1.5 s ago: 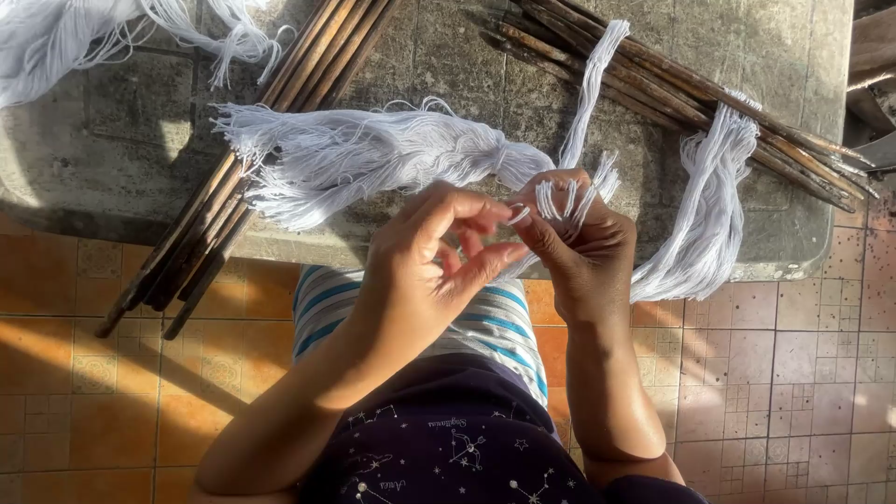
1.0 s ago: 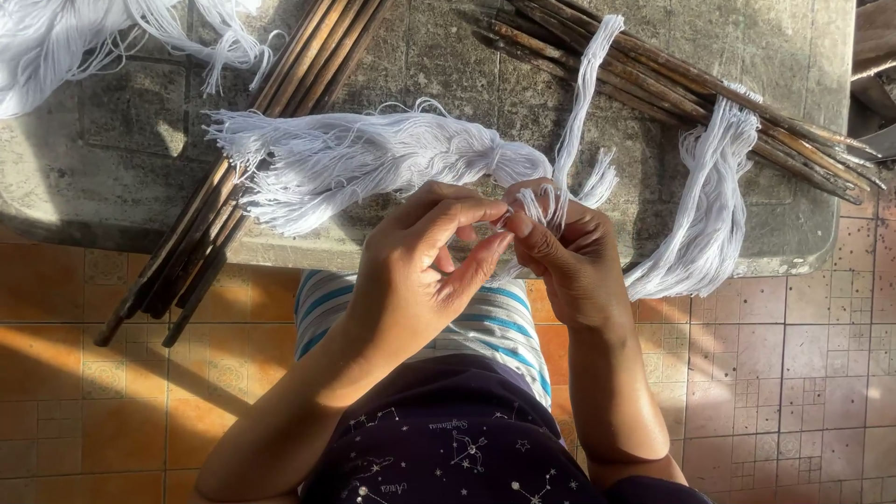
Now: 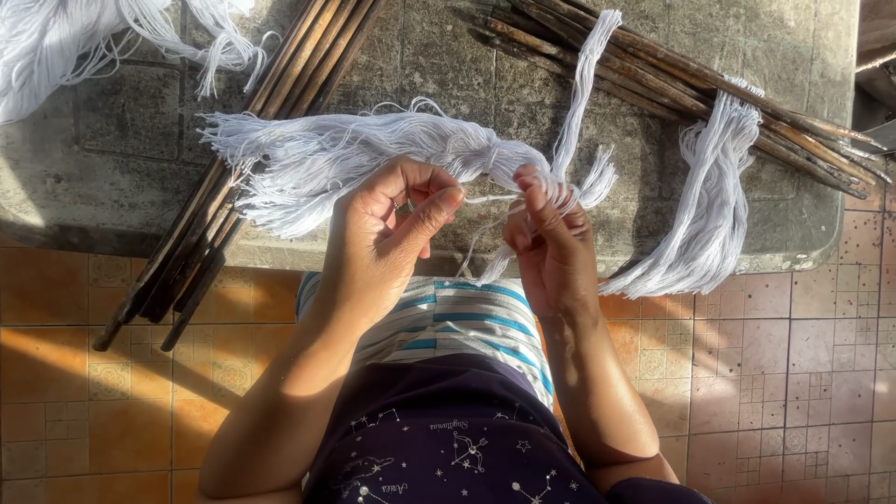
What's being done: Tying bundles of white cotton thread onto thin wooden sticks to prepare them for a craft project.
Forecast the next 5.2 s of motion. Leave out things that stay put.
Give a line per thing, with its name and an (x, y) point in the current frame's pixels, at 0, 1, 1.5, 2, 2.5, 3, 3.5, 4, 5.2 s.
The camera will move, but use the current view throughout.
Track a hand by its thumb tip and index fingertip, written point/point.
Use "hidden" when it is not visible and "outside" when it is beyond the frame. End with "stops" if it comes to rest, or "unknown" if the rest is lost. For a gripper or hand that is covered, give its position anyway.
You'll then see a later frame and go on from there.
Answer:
small bunch of looped white threads: (539, 203) (510, 213) (513, 204) (505, 210) (522, 232) (600, 258) (577, 190) (559, 176) (617, 157)
left hand: (460, 193)/(457, 196) (490, 214)/(497, 207) (507, 220)/(495, 223) (493, 230)/(480, 229) (503, 231)/(491, 224) (479, 263)/(477, 276) (496, 171)/(496, 164) (493, 174)/(499, 152) (481, 174)/(519, 155)
right hand: (534, 186)/(523, 181) (509, 218)/(526, 242) (537, 182)/(497, 173) (530, 183)/(508, 208) (489, 240)/(467, 254) (759, 220)/(760, 208) (537, 186)/(539, 166) (512, 174)/(519, 158) (557, 147)/(563, 152)

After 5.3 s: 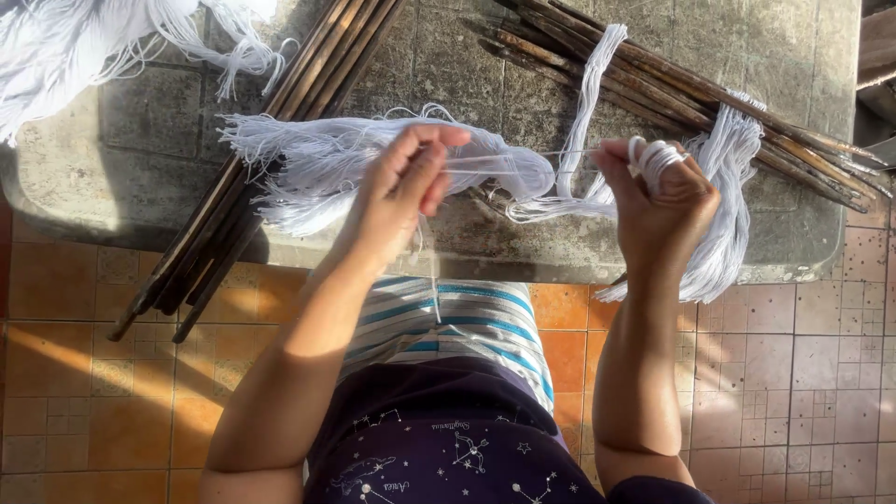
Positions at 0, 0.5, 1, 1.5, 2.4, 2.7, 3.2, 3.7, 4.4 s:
small bunch of looped white threads: (657, 164) (527, 192) (506, 218) (528, 209) (546, 219) (638, 193) (666, 193) (544, 203) (578, 214)
single white thread strand: (483, 162) (496, 192) (482, 195) (488, 206) (497, 204) (527, 227) (503, 208) (494, 209) (387, 286)
left hand: (438, 149)/(464, 135) (478, 184)/(495, 190) (484, 180)/(497, 192) (488, 226)/(486, 229) (482, 194)/(487, 151) (462, 216)/(471, 225) (407, 209)/(415, 206) (478, 218)/(478, 202) (499, 232)/(470, 216)
right hand: (596, 151)/(606, 146) (470, 199)/(474, 207) (460, 216)/(467, 229) (494, 207)/(483, 203) (501, 218)/(497, 215) (625, 179)/(607, 173) (651, 177)/(640, 168) (488, 219)/(493, 214) (520, 238)/(526, 220)

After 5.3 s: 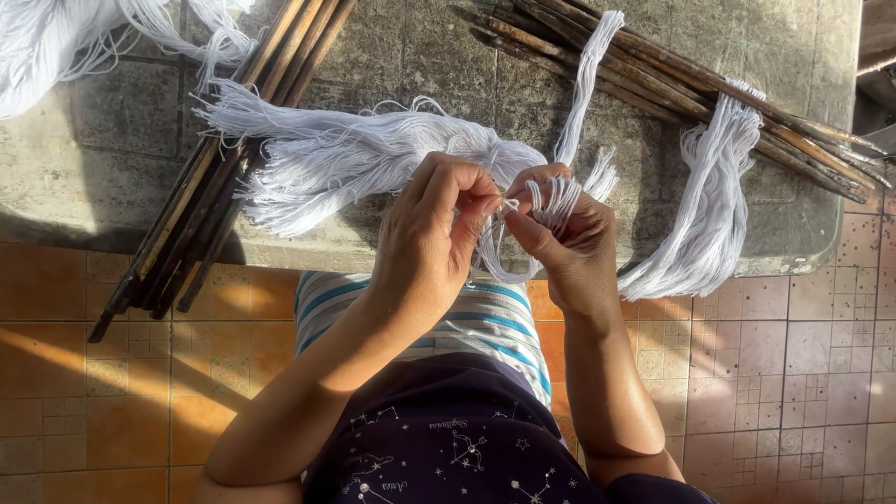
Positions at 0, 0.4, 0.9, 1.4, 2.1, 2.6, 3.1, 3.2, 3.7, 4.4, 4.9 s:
small bunch of looped white threads: (554, 202) (542, 204) (546, 210) (529, 208) (526, 203) (512, 212) (511, 209) (511, 209) (525, 197) (501, 205) (545, 207)
single white thread strand: (507, 206) (507, 217) (495, 213) (495, 220) (494, 204) (476, 211) (467, 202) (467, 202) (477, 194) (477, 202) hidden
left hand: (495, 194)/(488, 198) (487, 198)/(496, 194) (481, 215)/(480, 217) (478, 212)/(476, 217) (487, 211)/(480, 212) (474, 194)/(462, 195) (454, 175)/(432, 168) (452, 171)/(433, 165) (479, 199)/(467, 174) (473, 191)/(465, 175) (510, 268)/(506, 282)
right hand: (502, 212)/(512, 214) (510, 223)/(516, 219) (497, 223)/(514, 225) (501, 232)/(504, 226) (506, 208)/(503, 209) (486, 211)/(480, 208) (476, 213)/(481, 222) (475, 212)/(479, 221) (467, 207)/(477, 205) (493, 219)/(481, 221) (649, 123)/(515, 130)

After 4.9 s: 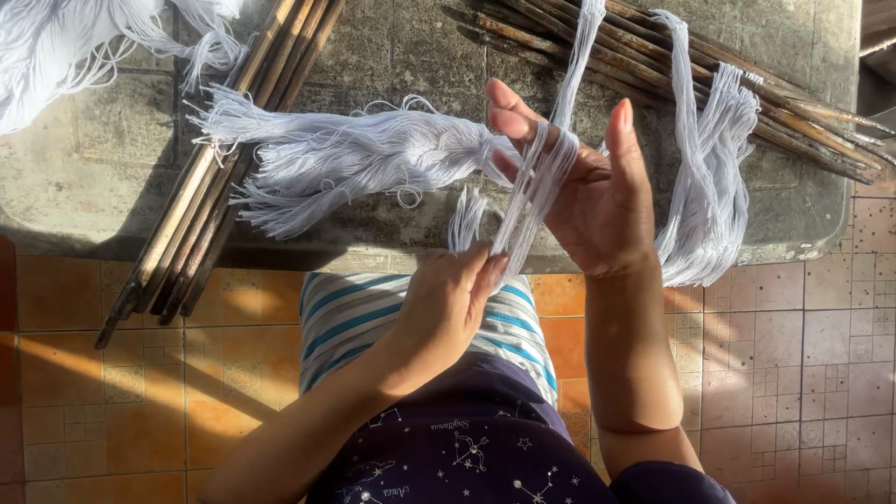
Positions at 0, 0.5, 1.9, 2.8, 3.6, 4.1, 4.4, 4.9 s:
small bunch of looped white threads: (532, 199) (541, 207) (524, 211) (507, 208) (499, 199) (496, 192) (493, 190) (649, 257)
left hand: (502, 262)/(499, 276) (489, 224)/(482, 208) (508, 226)/(484, 235) (495, 223)/(465, 237) (481, 219)/(496, 183) (493, 211)/(487, 177) (507, 212)/(502, 162) (441, 202)/(461, 179)
right hand: (628, 109)/(497, 122) (646, 130)/(506, 145) (578, 167)/(470, 162) (545, 188)/(478, 173) (512, 212)/(467, 177) (517, 203)/(482, 182) (527, 178)/(451, 160) (871, 247)/(857, 248)

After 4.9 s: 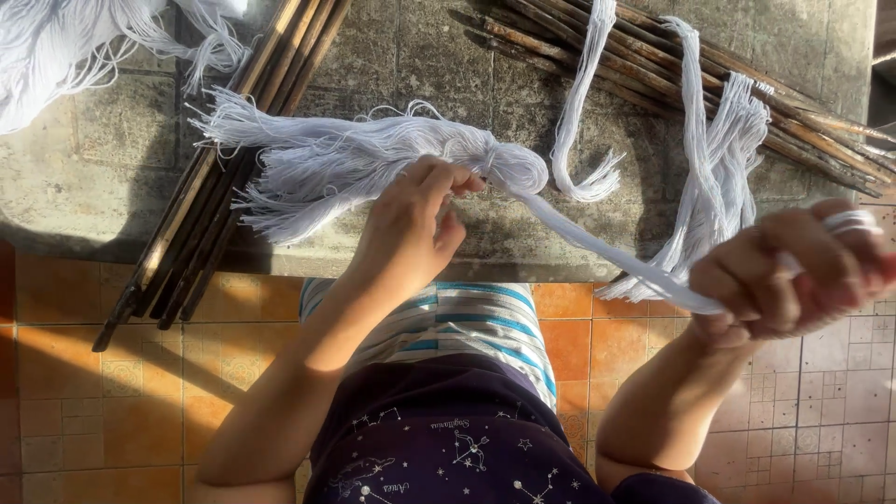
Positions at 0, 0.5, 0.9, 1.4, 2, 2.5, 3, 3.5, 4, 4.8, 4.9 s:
small bunch of looped white threads: (658, 276) (609, 167) (590, 144) (735, 449) (585, 175) (523, 192) (523, 206) (524, 213) (655, 182) (580, 237) (585, 230)
single white thread strand: hidden hidden hidden (506, 472) (491, 186) (453, 173) (492, 193) (491, 196) (501, 172) (435, 246) (442, 253)
left hand: (446, 211)/(468, 188) (497, 154)/(494, 155) (493, 169)/(493, 147) (460, 125)/(480, 86) (441, 180)/(458, 177) (466, 206)/(476, 214) (487, 221)/(487, 222) (487, 207)/(483, 181) (435, 204)/(430, 228) (500, 250)/(501, 250) (508, 244)/(519, 221)
right hand: (890, 276)/(876, 278) (568, 166)/(549, 151) (525, 141)/(530, 138) (625, 363)/(664, 367) (524, 189)/(538, 175) (467, 190)/(471, 197) (489, 205)/(477, 204) (483, 210)/(485, 235) (595, 160)/(639, 135) (514, 268)/(503, 249) (526, 261)/(517, 243)

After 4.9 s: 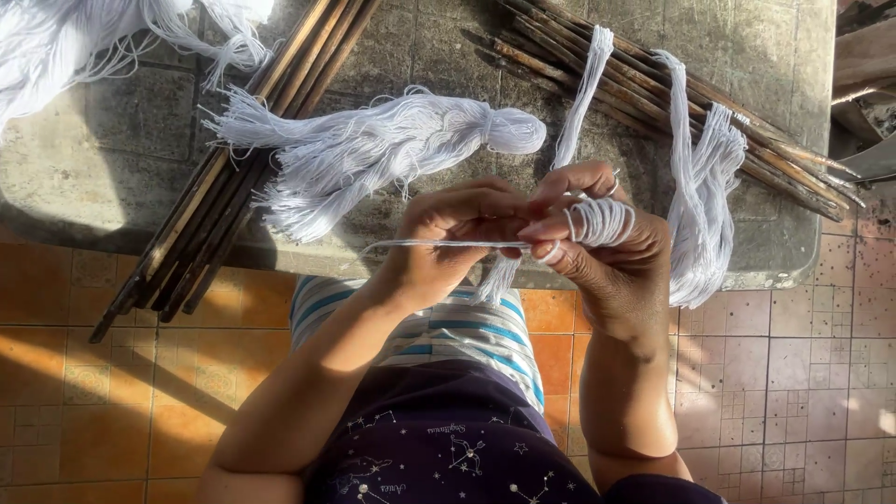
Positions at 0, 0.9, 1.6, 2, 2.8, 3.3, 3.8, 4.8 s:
small bunch of looped white threads: (599, 223) (559, 190) (567, 200) (575, 204) (585, 191) (557, 198) (563, 210) (535, 196)
single white thread strand: (462, 244) (456, 239) (515, 213) (515, 204) (536, 199) (504, 219) (459, 240) (516, 197)
left hand: (521, 239)/(533, 218) (468, 215)/(466, 189) (502, 195)/(496, 192) (512, 237)/(521, 215) (543, 229)/(525, 183) (504, 231)/(520, 238) (504, 208)/(508, 197) (518, 202)/(518, 199)
right hand: (544, 250)/(535, 234) (517, 184)/(517, 179) (507, 212)/(526, 188) (518, 206)/(528, 194) (507, 206)/(560, 146) (490, 206)/(502, 194) (504, 217)/(521, 222) (518, 203)/(514, 214)

